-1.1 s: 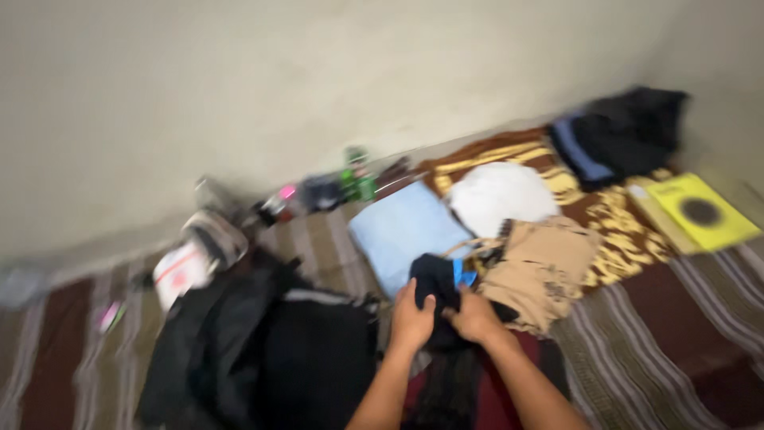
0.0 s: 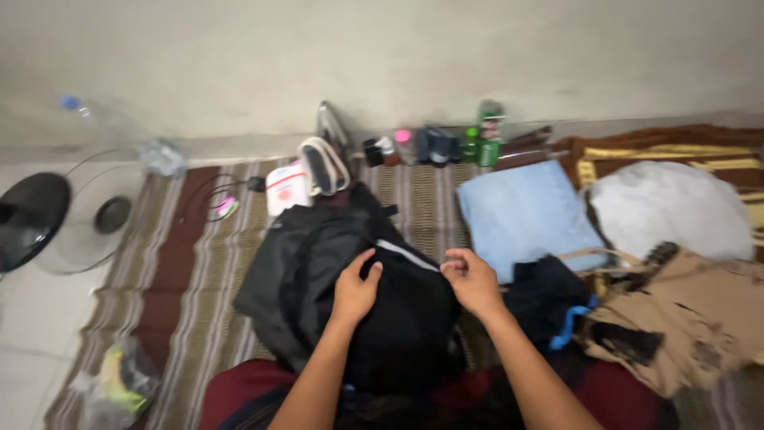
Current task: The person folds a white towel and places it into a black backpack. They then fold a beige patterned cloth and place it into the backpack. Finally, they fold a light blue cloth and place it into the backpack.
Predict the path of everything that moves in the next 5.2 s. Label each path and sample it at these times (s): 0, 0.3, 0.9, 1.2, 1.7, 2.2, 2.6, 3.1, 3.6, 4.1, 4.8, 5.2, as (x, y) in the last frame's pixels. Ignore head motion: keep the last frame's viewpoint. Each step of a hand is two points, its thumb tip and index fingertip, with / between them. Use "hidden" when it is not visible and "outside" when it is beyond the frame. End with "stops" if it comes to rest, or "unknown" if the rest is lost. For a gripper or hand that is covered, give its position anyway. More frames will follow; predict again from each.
black backpack: (340, 293) (323, 300) (327, 293) (333, 292) (324, 285) (325, 280) (322, 284) stops
folded dark brown cloth: hidden hidden hidden hidden (324, 258) (335, 278) (327, 280) (359, 234) (404, 179) (408, 206) stops
left hand: (377, 267)/(371, 253) (314, 268)/(314, 265) (311, 270)/(308, 254) (316, 272)/(311, 258) (316, 267)/(316, 254) (324, 258)/(324, 250) (310, 259)/(317, 251) (338, 244)/(339, 228) (363, 188)/(397, 186) (394, 244)/(380, 222) (451, 260)/(439, 250) (495, 296)/(492, 281)
right hand: (444, 267)/(450, 255) (388, 308)/(383, 277) (322, 321)/(323, 293) (329, 279)/(332, 279) (331, 276)/(333, 279) (369, 277)/(372, 270) (341, 279)/(346, 265) (416, 238)/(422, 221) (446, 189)/(428, 184) (431, 216)/(459, 205) (528, 261)/(568, 266) (533, 242)/(542, 239)

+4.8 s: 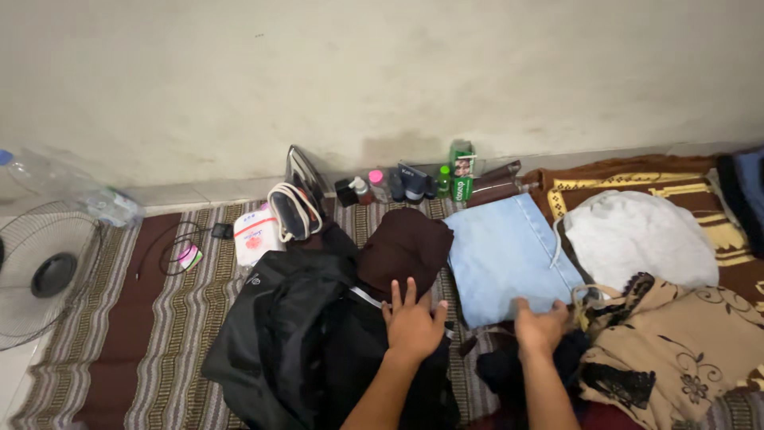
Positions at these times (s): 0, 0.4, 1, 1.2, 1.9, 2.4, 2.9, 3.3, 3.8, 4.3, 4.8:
black backpack: (310, 340) (310, 340) (310, 340) (310, 340) (310, 340) (279, 330) (260, 325) (267, 327) (268, 320) (263, 324) (263, 324)
folded light blue jeans: (511, 259) (515, 256) (492, 324) (448, 342) (394, 343) (401, 354) (370, 334) (369, 360) (376, 364) (374, 364) (359, 375)
left hand: (444, 305)/(430, 293) (494, 345)/(489, 327) (379, 335)/(441, 313) (372, 353)/(403, 332) (328, 366)/(312, 344) (307, 367)/(263, 319) (244, 336)/(232, 322) (251, 342)/(240, 329) (262, 341)/(257, 333) (318, 341)/(298, 323) (320, 345)/(323, 340)
right hand: (520, 297)/(559, 300) (524, 279)/(532, 274) (539, 358)/(518, 328) (490, 386)/(477, 349) (410, 377)/(419, 352) (419, 388)/(428, 356) (399, 374)/(400, 344) (403, 387)/(403, 356) (407, 386)/(404, 371) (404, 382)/(410, 357) (399, 385)/(395, 360)

